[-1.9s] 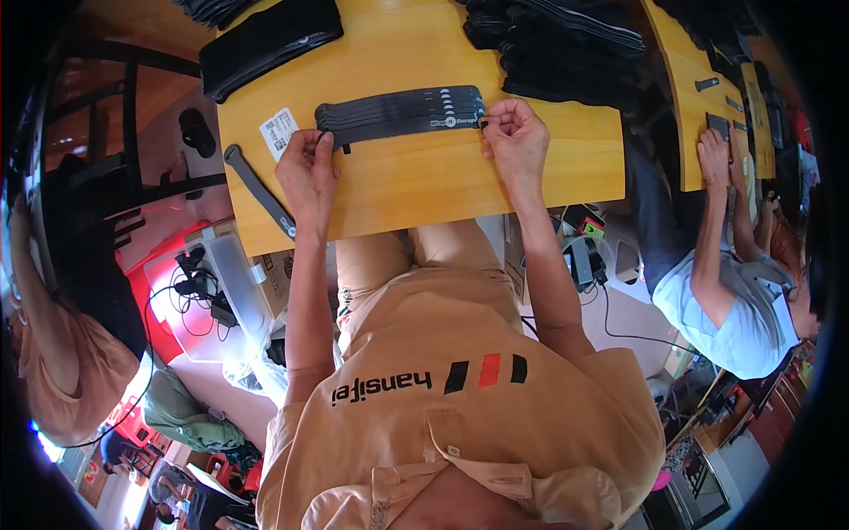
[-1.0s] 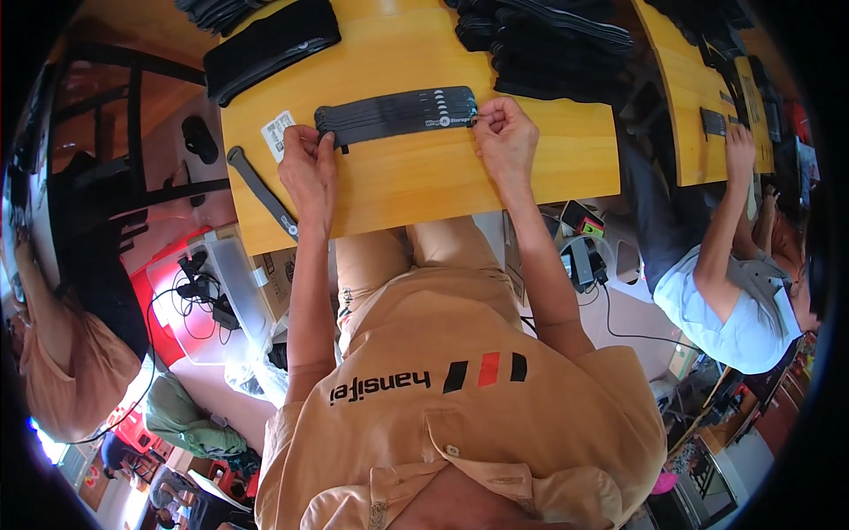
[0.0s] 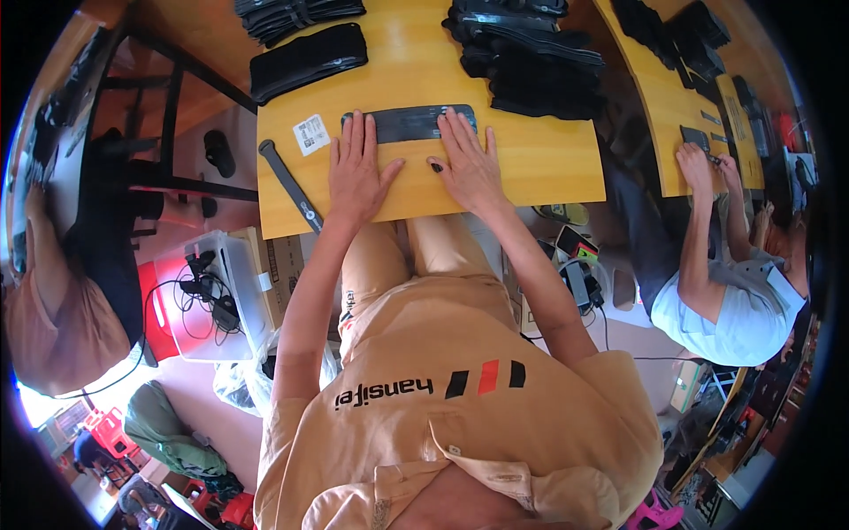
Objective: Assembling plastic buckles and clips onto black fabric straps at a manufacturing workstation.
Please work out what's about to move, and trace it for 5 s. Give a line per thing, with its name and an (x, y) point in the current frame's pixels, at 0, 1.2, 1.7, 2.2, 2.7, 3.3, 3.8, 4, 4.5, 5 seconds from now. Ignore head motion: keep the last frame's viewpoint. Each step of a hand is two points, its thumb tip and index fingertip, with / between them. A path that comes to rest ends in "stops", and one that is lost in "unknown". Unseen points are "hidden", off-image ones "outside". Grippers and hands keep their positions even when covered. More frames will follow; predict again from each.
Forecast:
bunch of black fabric straps: (291, 185) (292, 180) (314, 201) (327, 188) (325, 188) (327, 197) (325, 192) (328, 193) (323, 190) (321, 192)
left hand: (401, 159)/(371, 116) (294, 247)/(297, 238) (346, 218)/(359, 214) (371, 212)/(373, 211) (376, 209)/(374, 210) (381, 211)/(381, 212) (397, 229)/(397, 244) (394, 231)/(401, 244) (395, 229)/(395, 244) (388, 231)/(398, 244)
right hand: (432, 159)/(446, 118) (324, 226)/(321, 201) (371, 237)/(367, 217) (405, 246)/(395, 236) (406, 248)/(398, 238) (408, 239)/(405, 235) (407, 232)/(403, 227) (409, 230)/(404, 225) (404, 229)/(399, 222) (398, 226)/(395, 221)

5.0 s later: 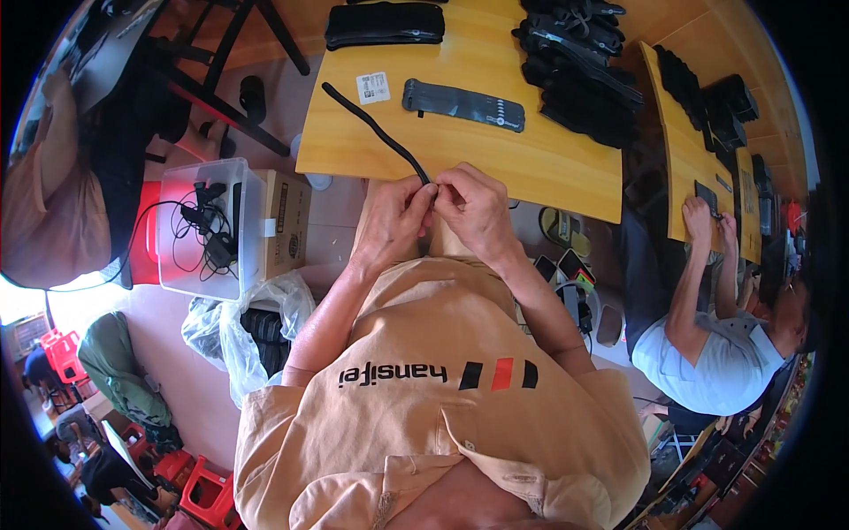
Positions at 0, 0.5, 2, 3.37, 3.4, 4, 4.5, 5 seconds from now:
bunch of black fabric straps: (381, 132) (394, 142) (412, 183) (275, 139) (278, 131) (329, 119) stops
black strap with white logo: hidden hidden hidden (600, 220) (590, 222) (572, 222) (465, 198) (464, 151)
left hand: (433, 187)/(437, 204) (420, 174)/(419, 207) (437, 205)/(423, 244) (225, 191)/(225, 223) (243, 177)/(244, 209) (334, 171)/(345, 201) (486, 208)/(487, 205) (406, 142)/(404, 149)
right hand: (442, 185)/(442, 179) (448, 182)/(440, 179) (447, 204)/(454, 223) (647, 204)/(642, 216) (638, 208)/(634, 220) (624, 225)/(620, 216) (527, 187)/(522, 167) (530, 166)/(528, 158)

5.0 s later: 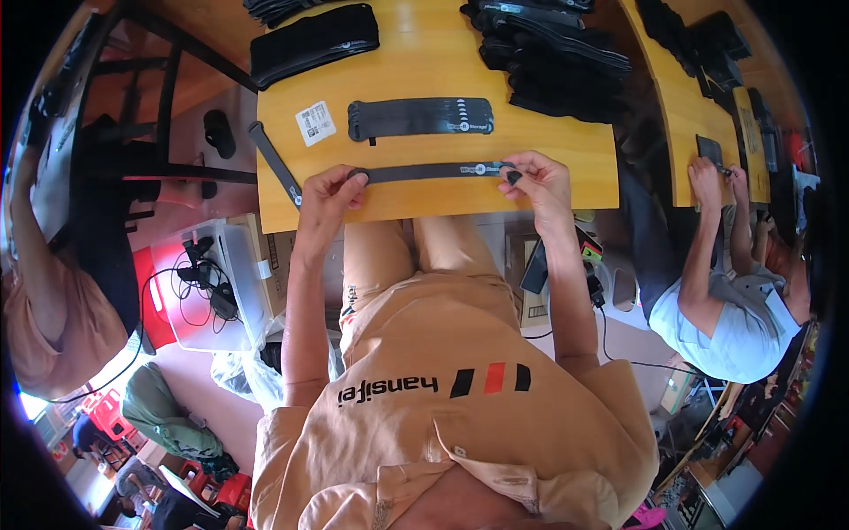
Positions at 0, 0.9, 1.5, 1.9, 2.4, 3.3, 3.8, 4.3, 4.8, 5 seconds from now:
black strap with white logo: (430, 171) (423, 137) (424, 135) stops
left hand: (364, 177)/(365, 183) (357, 144)/(353, 145) (359, 141)/(354, 143) (358, 140)/(354, 142) (359, 139)/(355, 142) (358, 138)/(353, 141) (357, 138)/(353, 142) (358, 136)/(351, 137) (358, 129)/(346, 128) (351, 128)/(342, 127)
right hand: (507, 170)/(503, 161) (497, 148)/(494, 131) (498, 143)/(498, 130) (495, 139)/(498, 131) (495, 137)/(499, 132) (495, 137)/(497, 132) (495, 138)/(496, 133) (494, 136)/(495, 131) (493, 128)/(493, 127) (496, 126)/(495, 123)

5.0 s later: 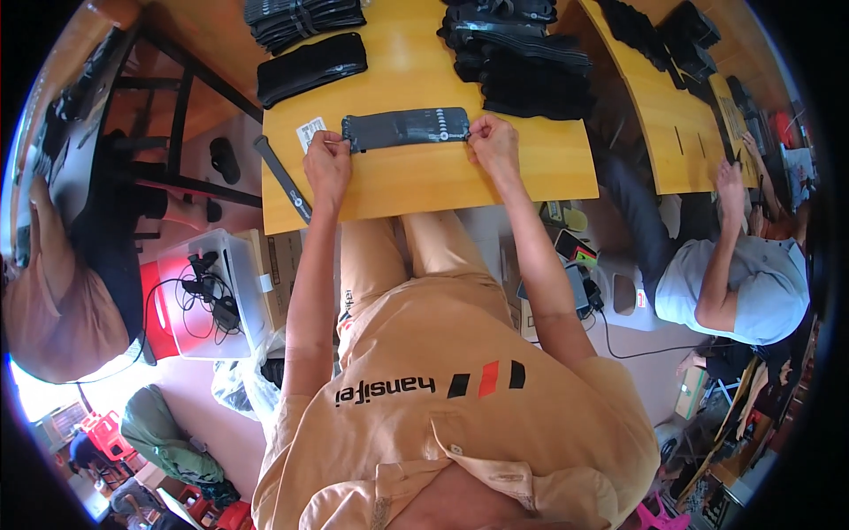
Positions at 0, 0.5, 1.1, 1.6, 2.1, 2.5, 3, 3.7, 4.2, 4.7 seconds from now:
bunch of black fabric straps: (283, 178) (283, 178) (283, 178) (283, 178) (303, 198) (321, 191) (325, 182) (326, 185) (327, 180) (334, 170)
left hand: (344, 142)/(336, 142) (426, 164)/(397, 117) (398, 142)/(359, 107) (268, 228)/(272, 220) (314, 225)/(335, 217) (350, 212)/(363, 203) (368, 216)/(367, 203) (369, 215)/(369, 205) (376, 221)/(372, 200) (376, 226)/(377, 210)
right hand: (474, 133)/(473, 131) (432, 157)/(442, 116) (436, 145)/(446, 106) (334, 227)/(317, 199) (347, 222)/(334, 207) (390, 232)/(381, 223) (395, 236)/(388, 227) (401, 232)/(388, 223) (400, 229)/(390, 221) (389, 229)/(385, 220)

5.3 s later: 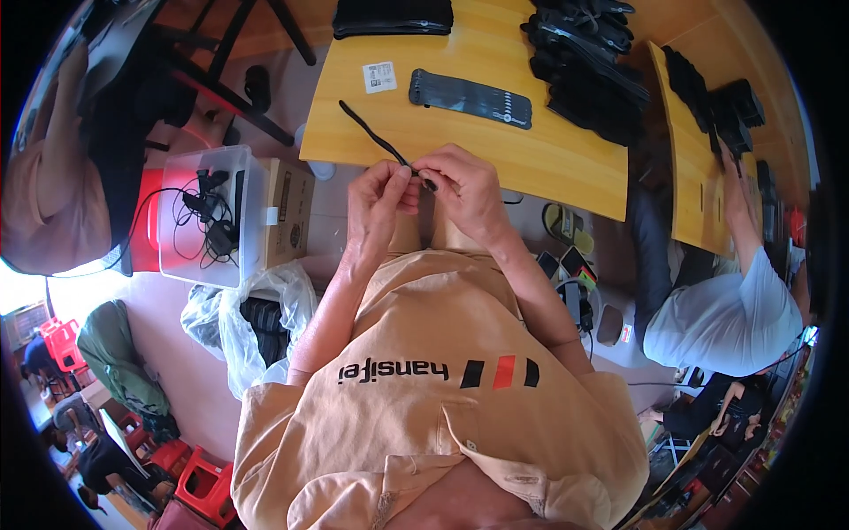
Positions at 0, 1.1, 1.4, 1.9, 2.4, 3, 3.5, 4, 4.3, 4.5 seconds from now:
bunch of black fabric straps: (381, 142) (372, 118) (372, 116) (374, 105) (430, 119) (374, 119) (386, 118) (383, 112) stops
right hand: (430, 172)/(423, 162) (425, 175)/(422, 164) (421, 167)/(420, 159) (432, 180)/(427, 173) (434, 185)/(432, 184) (435, 187)/(428, 175) (438, 187)/(427, 180) (436, 188)/(426, 183) (433, 186)/(429, 179) (432, 182)/(425, 176)

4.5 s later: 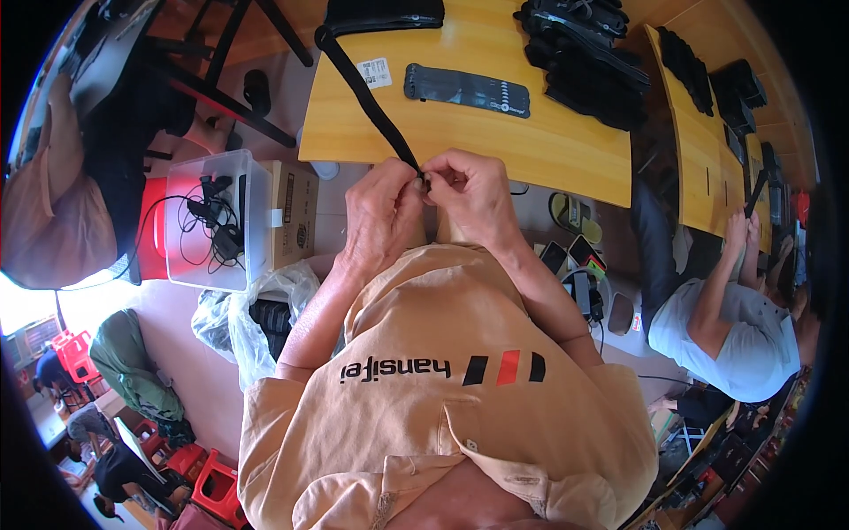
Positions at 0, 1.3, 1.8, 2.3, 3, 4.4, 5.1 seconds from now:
bunch of black fabric straps: (373, 107) (398, 113) (391, 115) (401, 132) (378, 129) (395, 148) (412, 141)
left hand: (413, 185)/(411, 184) (418, 192)/(415, 195) (415, 193)/(412, 196) (403, 188)/(400, 199) (401, 189)/(400, 190) (412, 180)/(410, 198) (405, 158)/(407, 190)
right hand: (430, 177)/(424, 171) (435, 193)/(443, 193) (431, 192)/(439, 195) (428, 192)/(429, 206) (422, 188)/(426, 185) (425, 181)/(423, 196) (419, 171)/(427, 187)

